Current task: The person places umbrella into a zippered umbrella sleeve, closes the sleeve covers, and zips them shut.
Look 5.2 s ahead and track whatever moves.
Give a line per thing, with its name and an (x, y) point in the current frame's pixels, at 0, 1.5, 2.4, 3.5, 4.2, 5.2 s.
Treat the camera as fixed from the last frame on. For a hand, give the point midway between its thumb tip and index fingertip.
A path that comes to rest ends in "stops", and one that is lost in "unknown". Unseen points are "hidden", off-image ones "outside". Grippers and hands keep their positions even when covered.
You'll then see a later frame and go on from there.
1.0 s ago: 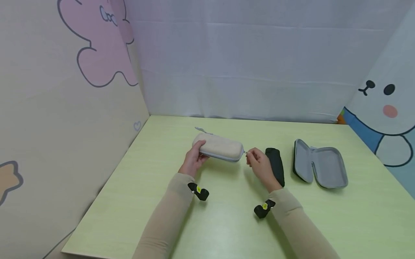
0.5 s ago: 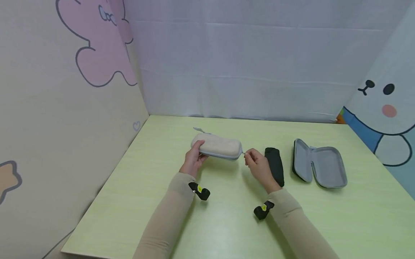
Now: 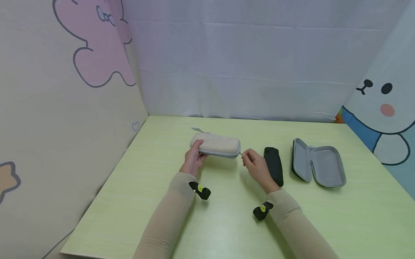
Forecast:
beige zippered umbrella case: (216, 145) (225, 147) (228, 148) (230, 148) stops
left hand: (202, 141) (206, 145) (209, 149) (212, 151) stops
right hand: (241, 156) (253, 154) (254, 153) (254, 153) (252, 154) (248, 155)

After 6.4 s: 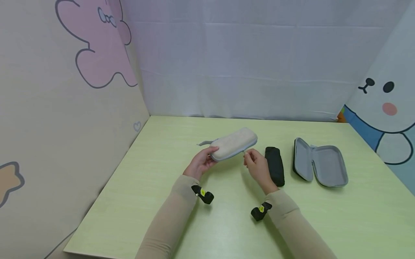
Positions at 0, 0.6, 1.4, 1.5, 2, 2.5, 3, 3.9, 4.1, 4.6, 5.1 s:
beige zippered umbrella case: (234, 145) (234, 144) (233, 142) (233, 142) (230, 142) (222, 143) (222, 145) (221, 145) stops
right hand: (244, 155) (242, 156) (235, 158) (234, 158) (232, 159) (239, 158) stops

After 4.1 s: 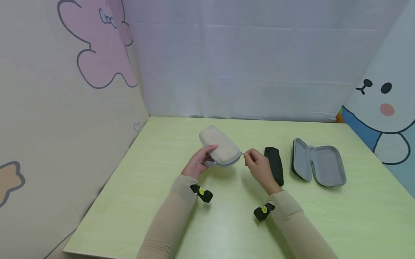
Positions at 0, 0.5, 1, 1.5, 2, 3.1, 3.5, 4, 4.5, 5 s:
right hand: (244, 156) (243, 157) (241, 157) (239, 158) (235, 160) (230, 161) (229, 162) (229, 162) (229, 162) (237, 161)

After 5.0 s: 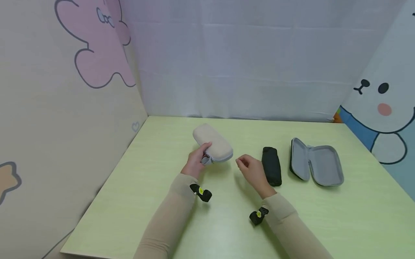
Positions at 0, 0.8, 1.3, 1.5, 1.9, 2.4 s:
beige zippered umbrella case: (213, 142) (211, 158) stops
left hand: (209, 145) (203, 157) (225, 151) (243, 155) (258, 158) (267, 165)
right hand: (236, 161) (241, 163) (263, 159) (278, 157) (307, 156) (344, 169)

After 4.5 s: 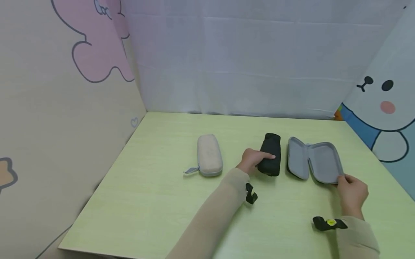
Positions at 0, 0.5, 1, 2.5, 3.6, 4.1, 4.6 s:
black folded umbrella: (270, 155) (281, 155) (286, 154) (286, 160) stops
black zippered umbrella case with gray lining: (313, 160) (307, 162) (303, 160) (301, 160) (297, 159) stops
left hand: (265, 154) (275, 154) (281, 154) (283, 159) (270, 151) stops
right hand: (342, 177) (333, 177) (330, 174) (329, 173) (319, 162) (314, 160) (310, 159)

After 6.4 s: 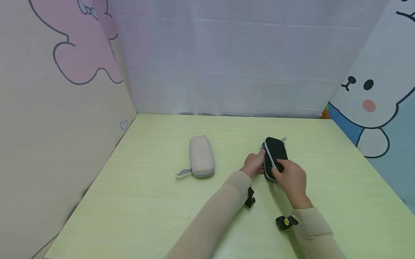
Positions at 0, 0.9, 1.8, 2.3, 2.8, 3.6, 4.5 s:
left hand: (263, 155) (266, 160) (266, 160) (271, 153) stops
right hand: (274, 164) (280, 164) (286, 167) (287, 162) (293, 156) (288, 151) (289, 152)

